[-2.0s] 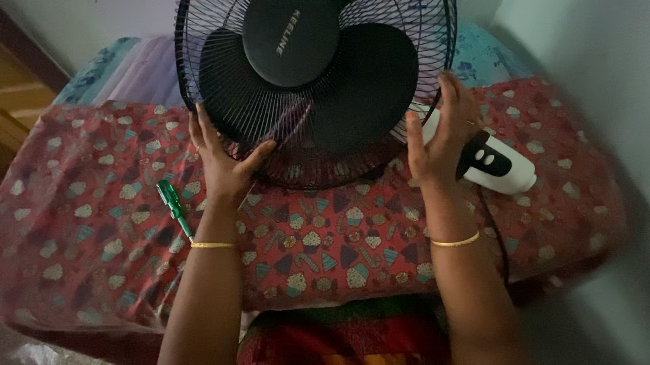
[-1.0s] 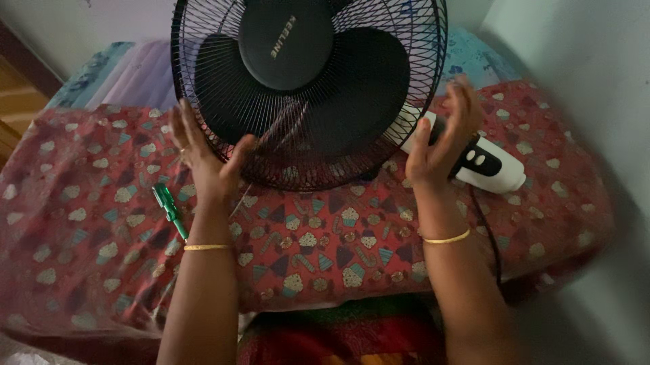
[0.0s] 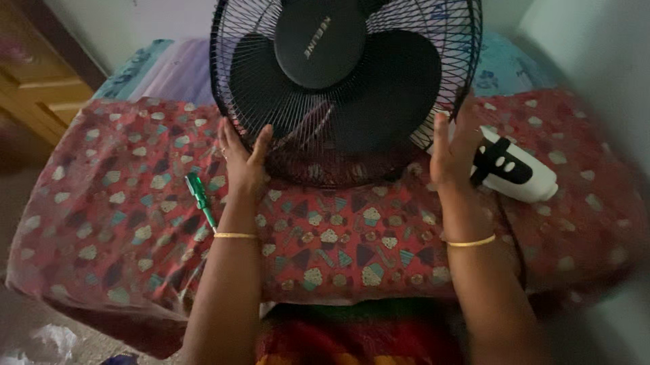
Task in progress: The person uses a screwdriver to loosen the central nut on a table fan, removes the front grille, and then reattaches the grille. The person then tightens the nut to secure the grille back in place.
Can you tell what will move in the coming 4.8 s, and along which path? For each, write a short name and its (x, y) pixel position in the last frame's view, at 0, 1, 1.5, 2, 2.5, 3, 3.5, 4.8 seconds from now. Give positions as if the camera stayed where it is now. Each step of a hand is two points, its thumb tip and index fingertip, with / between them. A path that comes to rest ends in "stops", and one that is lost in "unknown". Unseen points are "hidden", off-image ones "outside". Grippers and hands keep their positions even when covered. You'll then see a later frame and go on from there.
black wire front fan grille: (327, 57) (326, 58) (329, 55) (327, 53) (323, 49) outside (60, 48) (173, 97)
black and white table fan: (381, 96) (368, 103) (364, 102) (361, 102) (363, 84) (349, 72) (349, 53) (352, 59)
left hand: (267, 132)/(222, 119) (241, 128)/(228, 132) (244, 134)/(233, 145) (235, 132)/(241, 143) (215, 131)/(215, 129) outside (68, 177)/(25, 170) (229, 98)/(220, 99)
right hand: (442, 116)/(467, 84) (382, 168)/(393, 121) (390, 164)/(397, 124) (386, 169)/(395, 130) (393, 164)/(385, 121) (364, 194)/(365, 138) (425, 138)/(439, 119) (456, 123)/(461, 125)

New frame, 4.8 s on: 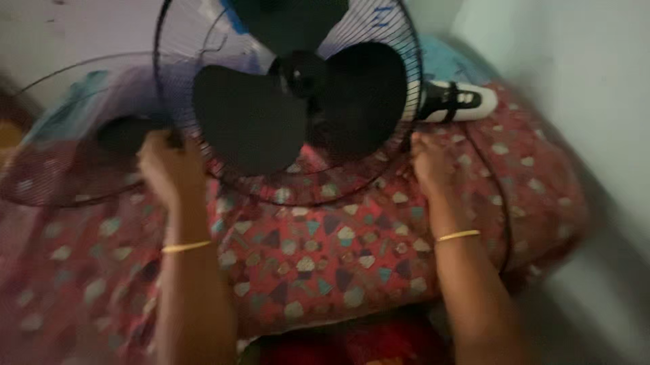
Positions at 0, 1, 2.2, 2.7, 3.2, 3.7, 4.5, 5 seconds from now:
black and white table fan: (310, 81) (319, 84) (316, 81) (316, 85) (312, 97) (307, 99) (312, 97) (318, 92)
left hand: (185, 132)/(175, 134) (198, 142)/(180, 141) (181, 120)/(168, 121) (182, 120)/(169, 122) (183, 128)/(172, 125) (183, 135)/(184, 135) (175, 131)/(179, 141) (89, 134)/(98, 141)
right hand: (416, 132)/(420, 133) (417, 133)/(420, 146) (428, 48)/(425, 48) (432, 43)/(442, 62) (451, 53)/(440, 68) (428, 57)/(429, 74) (445, 61)/(440, 65) (443, 70)/(439, 83)

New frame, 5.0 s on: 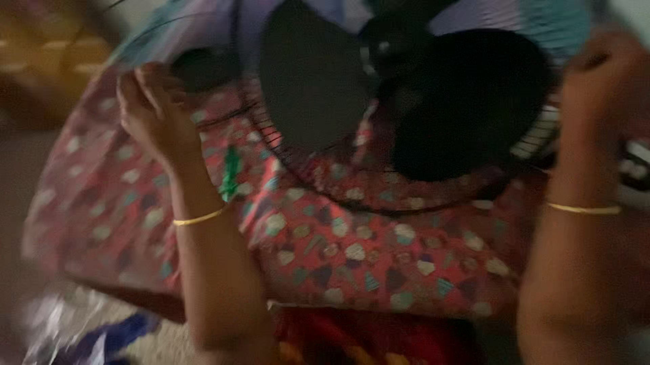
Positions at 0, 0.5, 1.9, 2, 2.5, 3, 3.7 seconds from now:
black and white table fan: (401, 61) (380, 75) (389, 73) (388, 72) (372, 67) (377, 72) (403, 72)
green-handled screwdriver: (231, 174) (207, 175) (478, 183) (471, 182) (452, 163) (432, 156) (418, 153)
left hand: (143, 72)/(154, 81) (220, 182)/(208, 187) (485, 194)/(468, 163) (475, 182)/(460, 160) (452, 150)/(433, 128) (400, 127)/(417, 126) (410, 140)/(419, 108)
right hand: (588, 59)/(575, 77) (541, 60)/(554, 36) (603, 48)/(612, 62) (594, 50)/(598, 64) (573, 58)/(553, 83) (589, 60)/(571, 88) (598, 66)/(579, 76)

